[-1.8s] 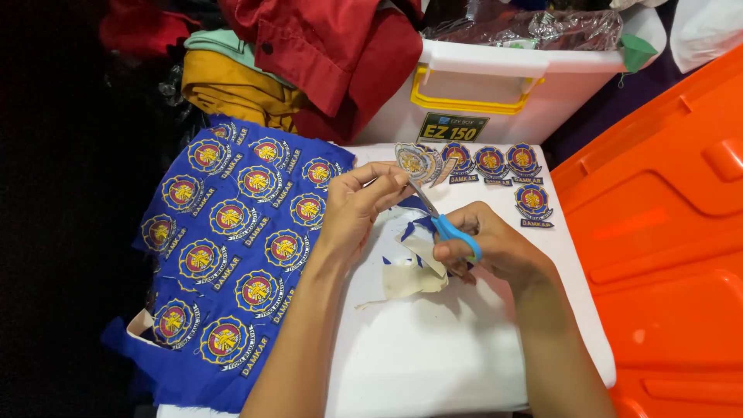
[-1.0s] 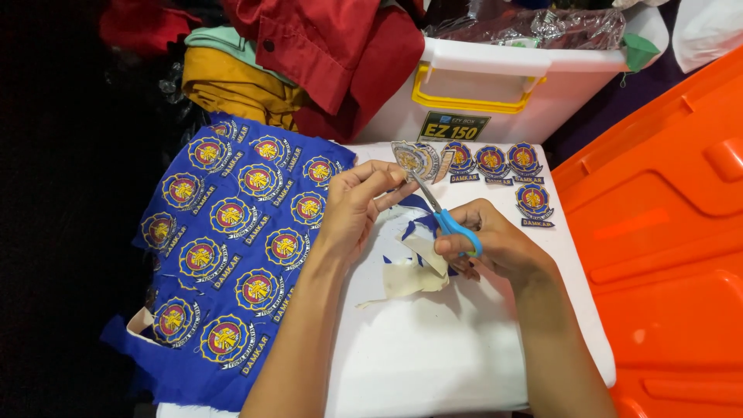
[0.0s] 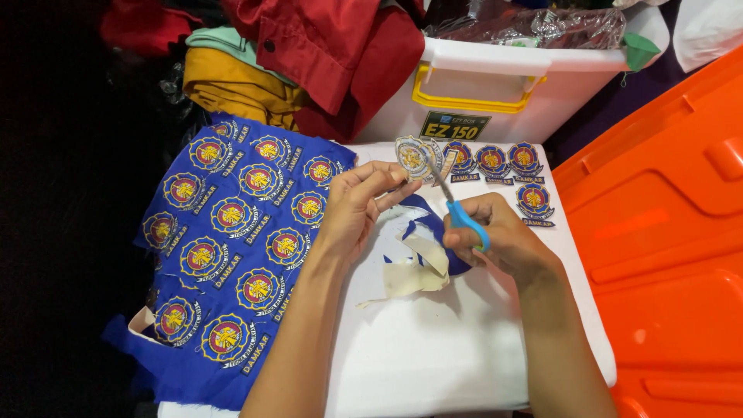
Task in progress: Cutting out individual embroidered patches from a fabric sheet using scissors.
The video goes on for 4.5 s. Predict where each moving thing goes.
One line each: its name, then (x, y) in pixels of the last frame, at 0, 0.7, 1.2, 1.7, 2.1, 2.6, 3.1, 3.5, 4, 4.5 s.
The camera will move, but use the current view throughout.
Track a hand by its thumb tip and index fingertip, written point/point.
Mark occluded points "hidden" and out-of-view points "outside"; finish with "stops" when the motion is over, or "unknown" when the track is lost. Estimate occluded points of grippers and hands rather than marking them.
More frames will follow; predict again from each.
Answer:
blue-handled scissors: (456, 210) (523, 166) (508, 171) (456, 200) (437, 215) stops
embroidered DAMKAR patch: (421, 159) (458, 167) (443, 177) (397, 150) (399, 147) (399, 147) (402, 150) (400, 148) stops
left hand: (401, 173)/(407, 175) (429, 246)/(423, 226) (432, 198)/(426, 169) (405, 171)/(394, 142) (402, 170)/(391, 146) (403, 170)/(393, 147) (404, 173)/(395, 151) (405, 171)/(393, 151) (402, 171)/(388, 151) (398, 172)/(382, 161)
right hand: (441, 241)/(457, 246) (478, 176)/(498, 178) (466, 182)/(484, 180) (433, 226)/(444, 231) (429, 241)/(446, 254) (442, 232)/(440, 255) stops

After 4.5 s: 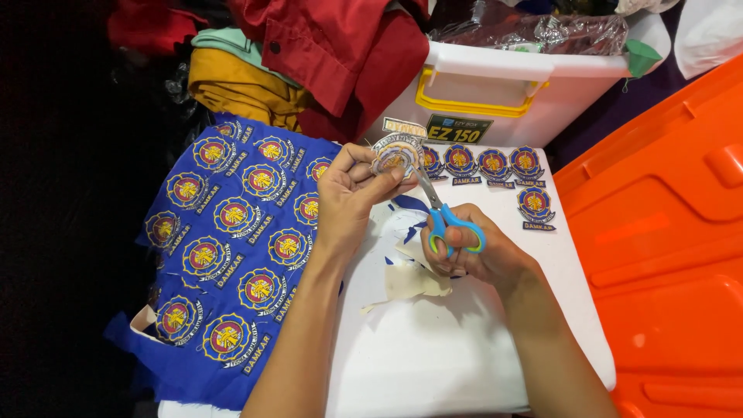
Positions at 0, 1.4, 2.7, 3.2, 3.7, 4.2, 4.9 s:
blue-handled scissors: (441, 214) (440, 211) (440, 208) (489, 177) (481, 180) (485, 178) (459, 197)
embroidered DAMKAR patch: (398, 152) (399, 156) (397, 149) (428, 172) (437, 166) (435, 165) (416, 156)
left hand: (401, 173)/(385, 162) (405, 172)/(387, 163) (402, 171)/(386, 147) (431, 193)/(415, 160) (438, 189)/(436, 176) (429, 185)/(427, 182) (412, 173)/(413, 171)
right hand: (448, 229)/(437, 258) (455, 225)/(437, 257) (434, 230)/(440, 250) (450, 185)/(461, 185) (442, 189)/(470, 203) (444, 184)/(471, 199) (431, 214)/(448, 235)

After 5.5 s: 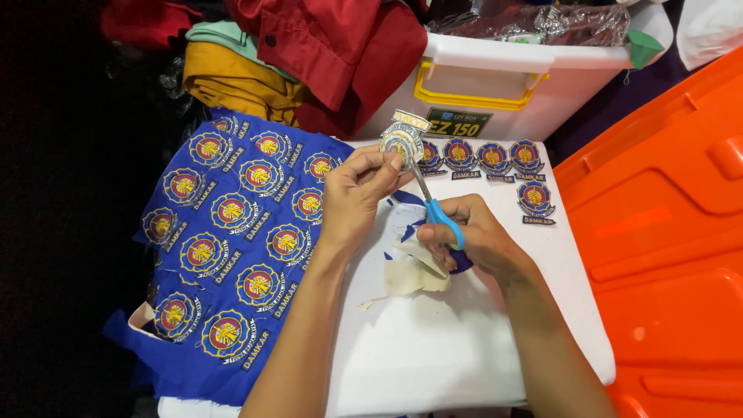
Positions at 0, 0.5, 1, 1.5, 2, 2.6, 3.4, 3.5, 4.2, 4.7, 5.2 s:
blue-handled scissors: (433, 208) (431, 206) (471, 179) (514, 162) (509, 167) (464, 194) (437, 211) stops
embroidered DAMKAR patch: (403, 140) (403, 140) (415, 151) (453, 158) (446, 162) (417, 160) (415, 160) (414, 160) stops
left hand: (401, 160)/(402, 159) (400, 159)/(401, 158) (410, 167)/(409, 166) (425, 202)/(423, 198) (427, 202)/(419, 170) (403, 164)/(401, 142) (398, 160)/(398, 141) stops
right hand: (416, 232)/(435, 248) (413, 231)/(436, 248) (435, 186)/(440, 191) (473, 169)/(497, 184) (465, 171)/(488, 182) (441, 217)/(446, 226) (425, 235)/(434, 252) (428, 234)/(433, 251) (426, 232)/(425, 245) (432, 230)/(426, 247) (434, 230)/(426, 251)

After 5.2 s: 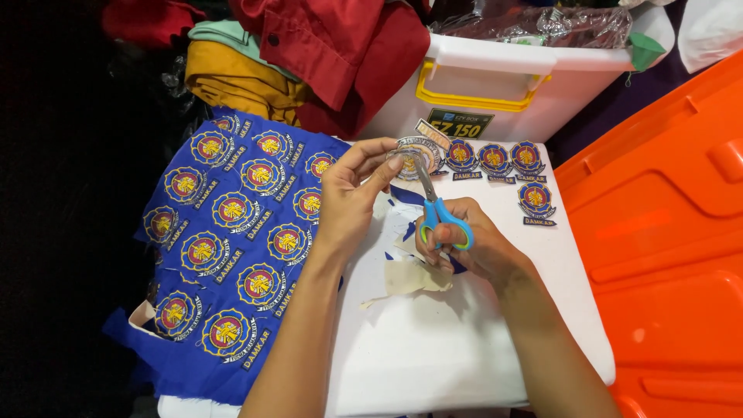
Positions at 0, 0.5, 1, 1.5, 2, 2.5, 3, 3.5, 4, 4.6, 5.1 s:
blue-handled scissors: (435, 208) (435, 209) (435, 202) (484, 176) (482, 180) (477, 183) (476, 184) (467, 185) (434, 211) (432, 208) (434, 203)
embroidered DAMKAR patch: (418, 154) (418, 157) (417, 154) (432, 170) (448, 176) (448, 176) (444, 179) (432, 173) (416, 160) stops
left hand: (400, 160)/(396, 141) (399, 159)/(399, 144) (402, 160)/(398, 140) (419, 175)/(413, 154) (432, 178)/(433, 169) (430, 180)/(435, 176) (430, 182)/(428, 180) (416, 179)/(414, 177) (397, 167)/(397, 165) stops
right hand: (435, 230)/(427, 251) (438, 228)/(427, 250) (429, 226)/(422, 239) (448, 186)/(453, 173) (446, 184)/(479, 198) (441, 187)/(475, 198) (440, 191)/(472, 200) (431, 199)/(453, 204) (420, 233)/(433, 254) (419, 228)/(431, 252) (421, 222)/(436, 248)

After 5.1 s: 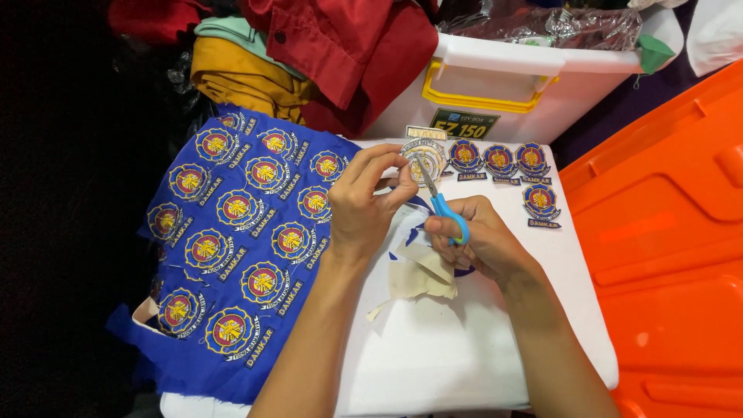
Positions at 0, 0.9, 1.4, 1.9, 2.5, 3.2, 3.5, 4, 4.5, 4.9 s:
blue-handled scissors: (440, 203) (440, 213) (488, 183) (490, 187) (483, 182) (474, 188) (475, 186) (481, 181) (445, 210) (441, 208)
embroidered DAMKAR patch: (424, 157) (412, 244) (432, 193) (429, 190) (444, 191) (446, 194) (443, 194) (444, 193) (427, 162) (429, 163)
left hand: (403, 166)/(403, 162) (392, 181)/(379, 207) (409, 172)/(400, 169) (416, 186)/(420, 173) (433, 188)/(437, 170) (435, 187)/(433, 185) (433, 186)/(427, 184) (427, 186)/(426, 186) (406, 162)/(405, 159) (413, 165)/(409, 161)
right hand: (427, 223)/(442, 248) (431, 238)/(455, 237) (453, 197)/(487, 206) (447, 198)/(476, 210) (452, 194)/(483, 206) (446, 196)/(471, 208) (451, 194)/(477, 206) (454, 192)/(482, 205) (429, 232)/(444, 251) (426, 224)/(440, 249)

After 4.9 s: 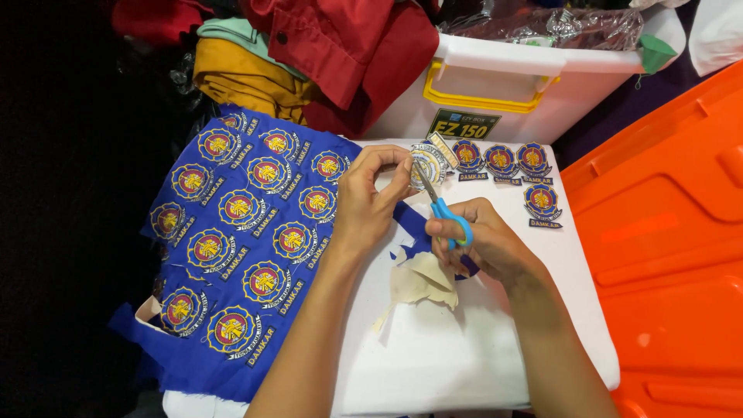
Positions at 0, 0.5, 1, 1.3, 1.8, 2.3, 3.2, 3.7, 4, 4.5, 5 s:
blue-handled scissors: (441, 208) (442, 205) (446, 205) (473, 182) (483, 178) (496, 178) (463, 193) (464, 191) (444, 216) stops
embroidered DAMKAR patch: (430, 163) (429, 159) (427, 159) (437, 164) (449, 168) (466, 163) (440, 175) (438, 170) (433, 163) stops
left hand: (413, 164)/(409, 161) (408, 161)/(408, 160) (405, 159)/(406, 158) (414, 163)/(415, 163) (419, 166)/(429, 167) (433, 222)/(426, 208) (420, 170)/(421, 167) (412, 176)/(416, 170) (407, 165)/(410, 162) stops
right hand: (426, 224)/(441, 249) (430, 216)/(442, 248) (437, 217)/(449, 245) (437, 196)/(460, 212) (449, 187)/(475, 199) (462, 184)/(491, 201) (441, 194)/(472, 211) (436, 202)/(466, 213) (425, 247)/(441, 250) (428, 240)/(442, 255) (437, 235)/(446, 253)

